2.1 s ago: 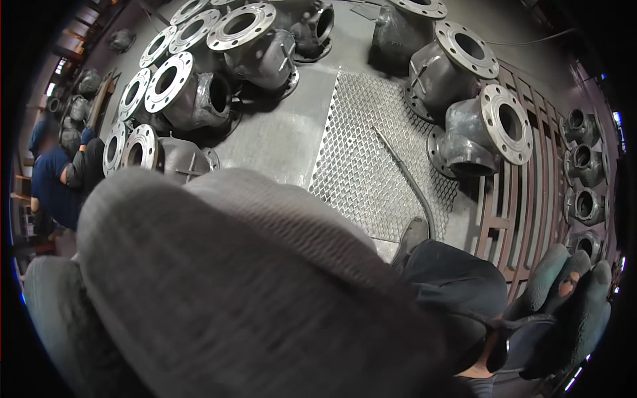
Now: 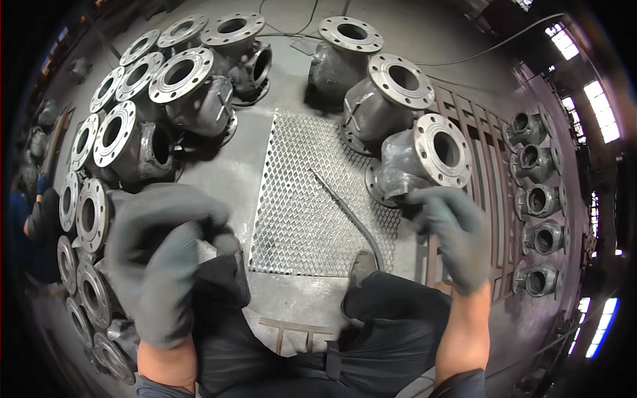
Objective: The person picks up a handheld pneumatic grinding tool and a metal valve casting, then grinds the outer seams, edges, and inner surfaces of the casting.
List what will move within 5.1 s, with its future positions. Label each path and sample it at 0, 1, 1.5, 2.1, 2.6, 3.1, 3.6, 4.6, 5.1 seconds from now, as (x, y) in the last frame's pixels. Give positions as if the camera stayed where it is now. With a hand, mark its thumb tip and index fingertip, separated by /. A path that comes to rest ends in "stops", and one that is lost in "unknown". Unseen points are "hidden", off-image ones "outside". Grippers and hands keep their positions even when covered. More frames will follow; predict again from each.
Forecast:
pneumatic die grinder with pink tip: (335, 196) (344, 187) (356, 194) (516, 235) (474, 213) (451, 247) (474, 238) (452, 213) (444, 218)
left hand: (209, 218)/(220, 205) (192, 252)/(261, 222) (192, 258)/(245, 232) (219, 213)/(223, 188) (296, 347)/(306, 296) (376, 257)/(374, 231) (346, 256)/(343, 226) (431, 253)/(425, 219) (420, 248)/(416, 252)
right hand: (424, 201)/(411, 201) (345, 198)/(351, 194) (369, 206)/(375, 198) (502, 235)/(493, 226) (460, 223)/(460, 207) (449, 256)/(452, 246) (473, 240)/(467, 232) (442, 218)/(429, 215) (428, 232)/(417, 227)

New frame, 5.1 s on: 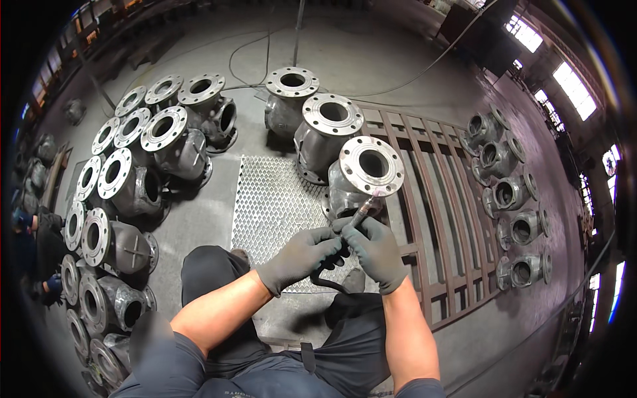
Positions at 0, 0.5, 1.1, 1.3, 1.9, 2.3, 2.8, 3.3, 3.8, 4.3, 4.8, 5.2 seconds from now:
pneumatic die grinder with pink tip: (359, 216) (390, 216) (439, 235) (445, 237) (438, 230) (403, 229) (352, 229) (336, 230) (334, 231) (352, 240) (343, 239) (362, 246)
grey flanged metal valve casting: (360, 182) (360, 182) (360, 181) (360, 181) (314, 221) (262, 261) (250, 258) (262, 236) stops
left hand: (341, 243)/(344, 249) (335, 245)/(331, 231) (356, 199)/(373, 171) (354, 193)/(369, 176) (313, 243)/(316, 230) (304, 266)/(270, 255) (294, 267)/(263, 254) (304, 261)/(280, 237) (317, 275)/(330, 262) (327, 277)/(335, 269) (316, 274)/(312, 251) (241, 230)/(237, 211)
right hand: (345, 229)/(340, 227) (392, 216)/(378, 218) (431, 231)/(414, 224) (446, 232)/(421, 223) (442, 222)/(414, 214) (398, 221)/(372, 221) (342, 227)/(325, 229) (326, 227)/(315, 226) (324, 238)/(305, 242) (349, 238)/(324, 244) (333, 235)/(325, 237) (360, 239)/(358, 235)

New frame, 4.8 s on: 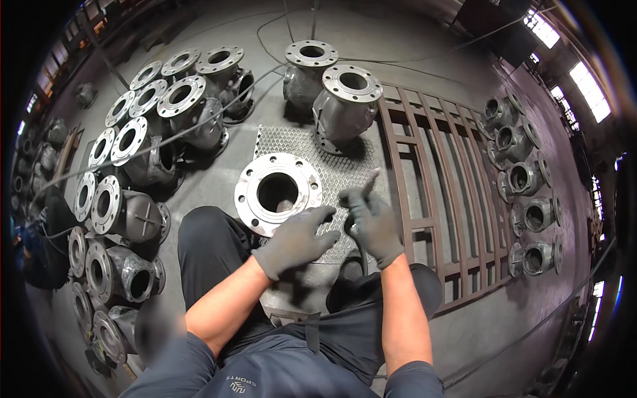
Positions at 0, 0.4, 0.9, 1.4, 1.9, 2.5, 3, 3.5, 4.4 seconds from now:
pneumatic die grinder with pink tip: (362, 197) (379, 211) (352, 228) (361, 198) (359, 194) (342, 216) (359, 229) (271, 214) (317, 239)
grey flanged metal valve casting: (280, 199) (280, 199) (280, 199) (280, 199) (278, 199) (291, 211) (308, 217) (255, 214) (253, 218)
left hand: (334, 233)/(330, 210) (258, 183)/(254, 166) (249, 162)/(251, 147) (282, 192)/(282, 176) (299, 245)/(291, 196) (303, 245)/(303, 222) (329, 258)/(325, 225) (261, 235)/(246, 208) (269, 248)/(242, 223)
right hand: (353, 192)/(344, 195) (378, 203)/(375, 200) (345, 221)/(336, 230) (360, 193)/(348, 187) (348, 192)/(345, 194) (330, 204)/(329, 218) (351, 216)/(347, 228) (255, 215)/(264, 200) (318, 242)/(319, 233)

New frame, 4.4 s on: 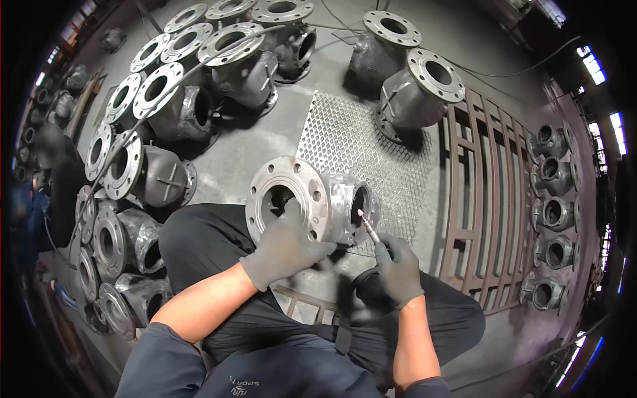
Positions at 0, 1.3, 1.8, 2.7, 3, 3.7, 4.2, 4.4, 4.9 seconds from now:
pneumatic die grinder with pink tip: (377, 242) (366, 215) (366, 222) (349, 221) (342, 224) (339, 226) (340, 254) (325, 258) (312, 250)
grey flanged metal valve casting: (313, 207) (318, 215) (318, 216) (313, 219) (310, 220) (311, 217) (317, 215) (319, 215) (321, 210)
left hand: (329, 247)/(297, 210) (336, 266)/(309, 224) (336, 268)/(306, 223) (308, 276)/(290, 224) (305, 276)/(287, 227) (314, 278)/(294, 224) (308, 268)/(294, 219) (307, 261)/(296, 214) (300, 251)/(291, 210)
right hand: (379, 246)/(380, 235) (372, 222)/(367, 217) (374, 231)/(371, 225) (352, 235)/(351, 223) (348, 231)/(346, 224) (341, 231)/(342, 225) (338, 265)/(339, 242) (323, 274)/(331, 245) (308, 264)/(318, 231)

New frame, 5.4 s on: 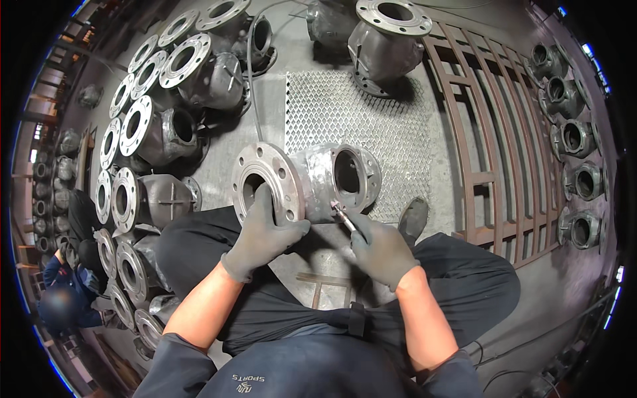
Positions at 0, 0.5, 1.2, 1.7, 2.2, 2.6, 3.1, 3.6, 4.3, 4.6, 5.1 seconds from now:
pneumatic die grinder with pink tip: (350, 225) (362, 210) (323, 214) (318, 227) (298, 216) (296, 207) (295, 196) (306, 203) (315, 177) (312, 189) (303, 199)
left hand: (303, 224)/(285, 193) (310, 223)/(289, 186) (292, 200)/(280, 183) (275, 191)/(271, 177) (263, 192)/(267, 186) (255, 189)/(263, 180) (261, 190)/(266, 178) (267, 192)/(269, 183) (297, 239)/(279, 198) (293, 236)/(277, 198) (291, 239)/(275, 198)
right hand: (357, 234)/(351, 213) (374, 219)/(357, 204) (327, 225)/(328, 202) (319, 238)/(320, 222) (300, 230)/(300, 220) (302, 217)/(302, 206) (309, 204)/(305, 195) (319, 212)/(318, 205) (329, 187)/(322, 185) (319, 197)/(312, 182) (313, 205)/(300, 184)

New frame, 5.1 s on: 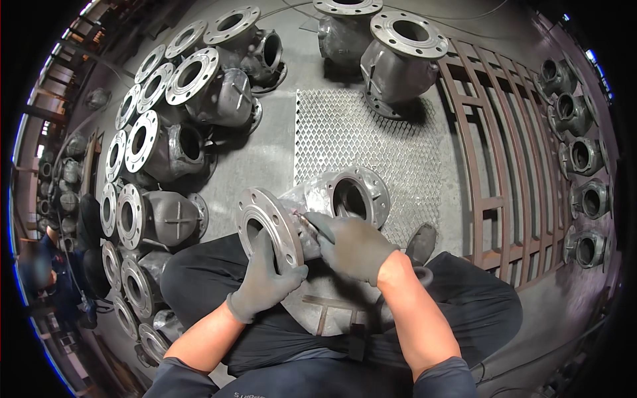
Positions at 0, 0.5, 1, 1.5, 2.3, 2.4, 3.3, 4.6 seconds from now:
pneumatic die grinder with pink tip: (315, 231) (318, 233) (400, 221) (372, 174) (372, 173) (373, 170) (380, 185) (392, 198)
grey flanged metal valve casting: (310, 215) (313, 213) (311, 208) (308, 187) (306, 187) (307, 187) (307, 204) (303, 195)
left hand: (302, 271)/(286, 228) (302, 269)/(287, 227) (291, 249)/(276, 215) (300, 212)/(288, 192) (301, 219)/(283, 194) (302, 219)/(285, 195) (262, 247)/(254, 213) (249, 221)/(249, 204)
right hand: (324, 238)/(312, 216) (325, 244)/(314, 219) (402, 227)/(397, 211) (381, 178)/(373, 172) (384, 172)/(379, 175) (382, 168)/(377, 170) (386, 191)/(379, 180) (396, 202)/(391, 197)

